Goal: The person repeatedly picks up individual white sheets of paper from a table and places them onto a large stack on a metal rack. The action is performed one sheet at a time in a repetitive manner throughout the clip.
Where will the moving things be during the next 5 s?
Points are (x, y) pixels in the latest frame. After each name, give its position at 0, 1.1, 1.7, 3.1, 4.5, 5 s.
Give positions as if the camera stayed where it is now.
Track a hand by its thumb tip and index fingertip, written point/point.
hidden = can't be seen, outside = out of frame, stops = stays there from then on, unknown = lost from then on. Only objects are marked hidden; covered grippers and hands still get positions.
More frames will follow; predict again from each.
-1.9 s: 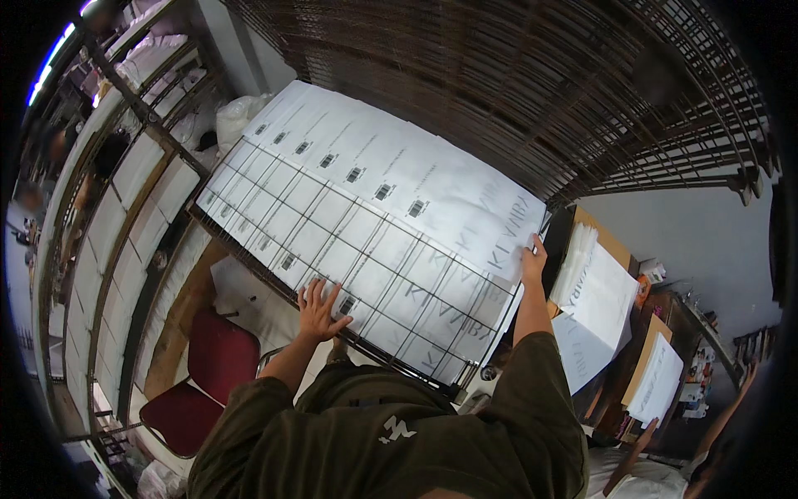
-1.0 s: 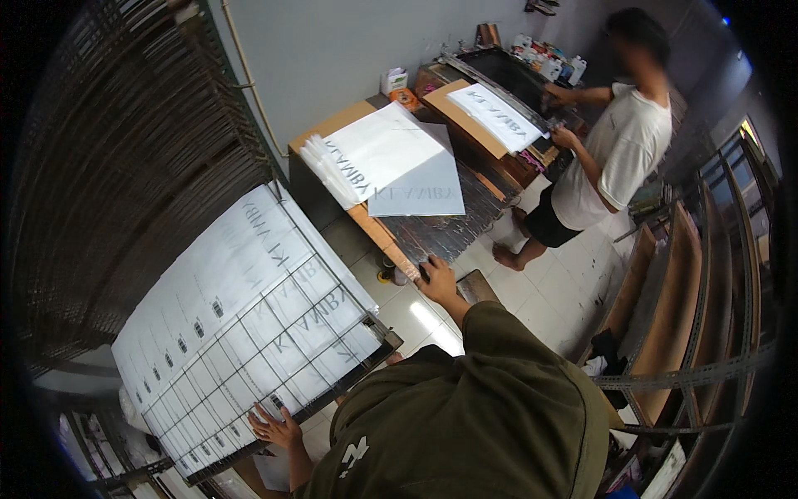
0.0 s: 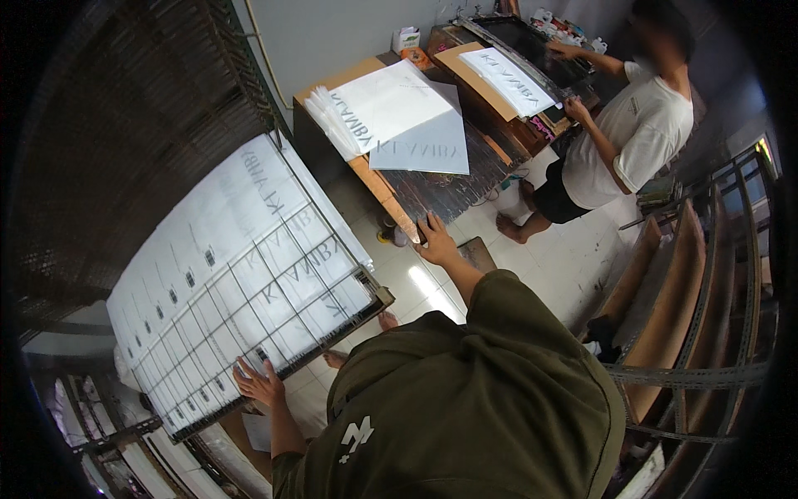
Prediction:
white printed KLAMBY sheet: (506, 81) (506, 81) (429, 165) (113, 422) (176, 381) (177, 380)
left hand: (265, 362)/(239, 360) (266, 363)/(239, 361) (301, 417)/(275, 423) (302, 457)/(302, 463) (284, 463)/(282, 467) (285, 461)/(281, 465)
right hand: (416, 247)/(422, 219) (416, 225)/(426, 200) (435, 184)/(438, 183) (82, 386)/(69, 384) (199, 368)/(179, 345) (201, 361)/(185, 340)

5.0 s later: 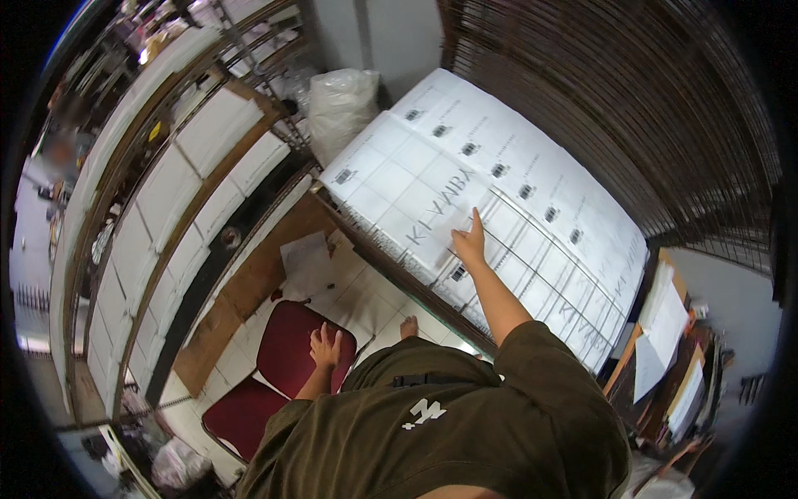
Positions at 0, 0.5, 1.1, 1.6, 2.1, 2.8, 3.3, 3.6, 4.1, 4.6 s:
white printed KLAMBY sheet: (686, 399) (686, 399) (686, 399) (654, 382) (649, 335) (462, 168) (429, 211) (429, 210) (424, 203) (431, 208)
left hand: (340, 333)/(324, 323) (379, 329)/(367, 318) (427, 332)/(418, 318) (416, 353)/(402, 342) (402, 347)/(388, 342) (363, 333)/(353, 332) (346, 328)/(336, 327) (353, 329)/(342, 327) (347, 328)/(338, 328) (353, 326)/(344, 323)
right hand: (457, 231)/(476, 208) (572, 314)/(583, 306) (635, 388)/(627, 394) (643, 384)/(648, 390) (672, 291)/(675, 253) (569, 190)/(576, 136) (493, 260)/(511, 232) (490, 257)/(508, 231) (483, 256)/(502, 230) (485, 257)/(508, 236)

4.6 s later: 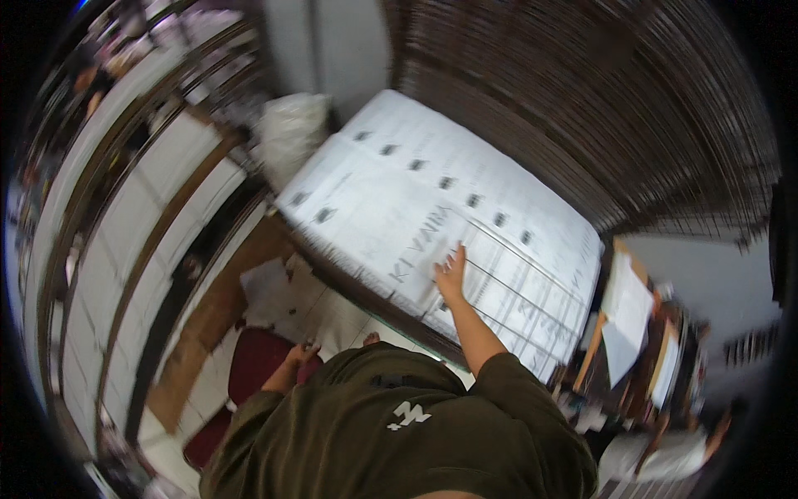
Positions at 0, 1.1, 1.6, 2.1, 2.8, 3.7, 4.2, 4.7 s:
white printed KLAMBY sheet: (666, 368) (666, 368) (666, 368) (666, 368) (610, 360) (504, 234) (426, 210) (409, 243)
left hand: (320, 347)/(310, 345) (422, 353)/(411, 345) (436, 356)/(423, 348) (423, 356)/(411, 348) (396, 353)/(382, 346) (345, 344)/(333, 341) (341, 351)/(329, 351) (338, 344)/(326, 342)
right hand: (438, 264)/(458, 242) (575, 371)/(585, 368) (566, 366)/(580, 360) (618, 356)/(613, 366) (624, 366)/(622, 372) (527, 216)/(507, 160) (508, 261)/(520, 227) (461, 287)/(477, 260)

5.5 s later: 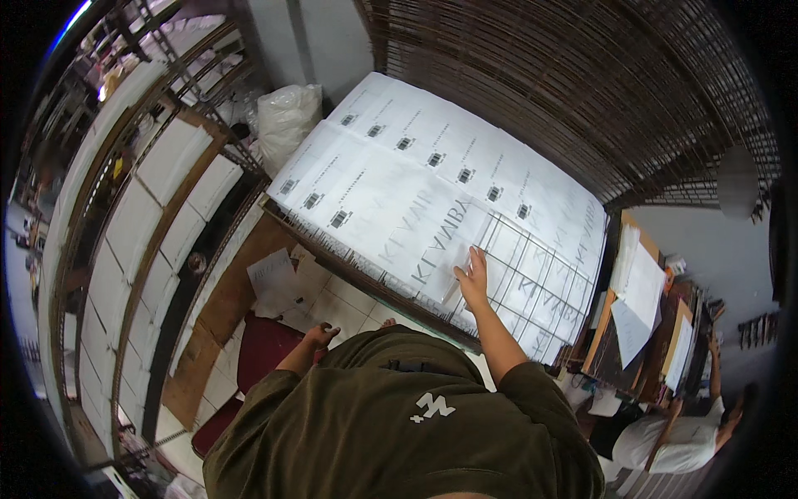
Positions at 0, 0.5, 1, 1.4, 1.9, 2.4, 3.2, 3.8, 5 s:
white printed KLAMBY sheet: (680, 353) (680, 353) (680, 353) (680, 353) (619, 338) (642, 273) (471, 220) (439, 243) (433, 238)
left hand: (339, 329)/(328, 327) (367, 320)/(353, 315) (406, 327)/(396, 318) (418, 336)/(409, 330) (402, 350)/(387, 344) (392, 336)/(378, 332) (352, 330)/(341, 328) (344, 321)/(333, 319) (366, 334)/(363, 325)
right hand: (457, 269)/(472, 248) (548, 315)/(557, 307) (589, 354)/(596, 352) (622, 353)/(622, 359) (613, 341)/(615, 340) (663, 255)/(676, 233) (564, 253)/(573, 203) (496, 281)/(509, 254) (552, 332)/(562, 327)

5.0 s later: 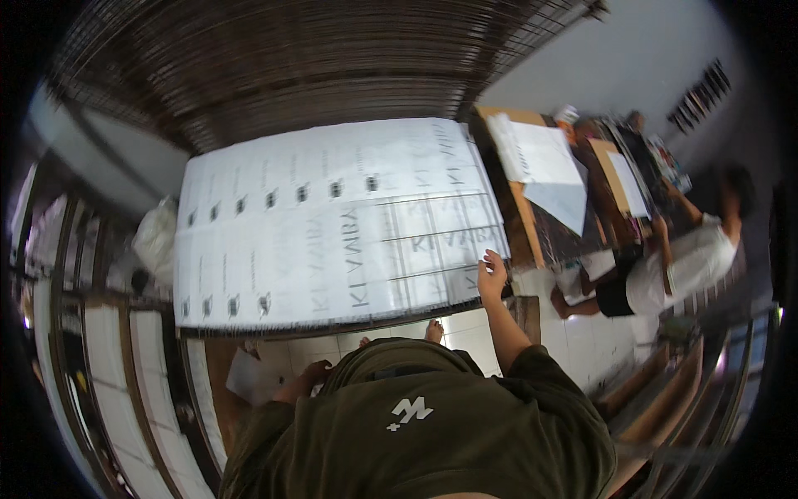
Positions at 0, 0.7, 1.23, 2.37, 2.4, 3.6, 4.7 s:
white printed KLAMBY sheet: (627, 185) (627, 185) (627, 185) (504, 165) (482, 169) (362, 263) (350, 265)
left hand: (337, 373)/(331, 367) (353, 353)/(344, 353) (373, 361)/(360, 360) (338, 368)/(329, 369) (335, 368)/(326, 369) (317, 372)/(308, 373) (320, 375)/(310, 376)
right hand: (481, 262)/(486, 250) (545, 248)/(550, 243) (568, 214)/(574, 221) (513, 136)/(520, 90) (497, 135)/(499, 85) (441, 267)/(436, 238) (431, 266)/(424, 237)

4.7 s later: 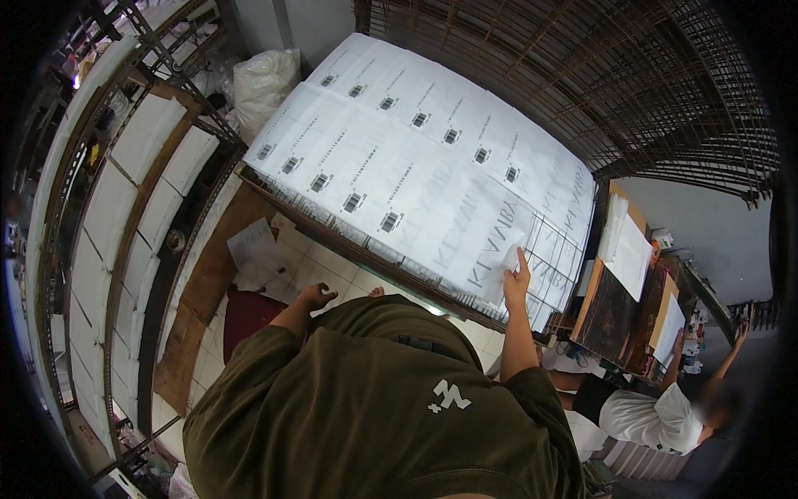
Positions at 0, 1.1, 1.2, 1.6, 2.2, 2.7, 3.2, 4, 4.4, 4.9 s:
white printed KLAMBY sheet: (668, 331) (668, 331) (668, 331) (668, 331) (668, 331) (668, 331) (668, 331) (668, 331) (604, 315) (636, 315)
left hand: (338, 294)/(325, 288) (338, 288)/(328, 280) (343, 290)/(334, 281) (358, 288)/(347, 281) (409, 307)/(398, 301) (387, 340)/(374, 333) (394, 323)/(390, 312) (389, 318)/(375, 310) (383, 314)/(367, 304) (371, 307)/(357, 300)
right hand: (508, 274)/(519, 248) (529, 292)/(538, 282) (538, 305)/(548, 298) (553, 323)/(564, 326) (541, 307)/(558, 296) (544, 308)/(555, 298) (548, 308)/(564, 300) (605, 307)/(598, 316) (588, 306)/(580, 306) (653, 315)/(666, 313)

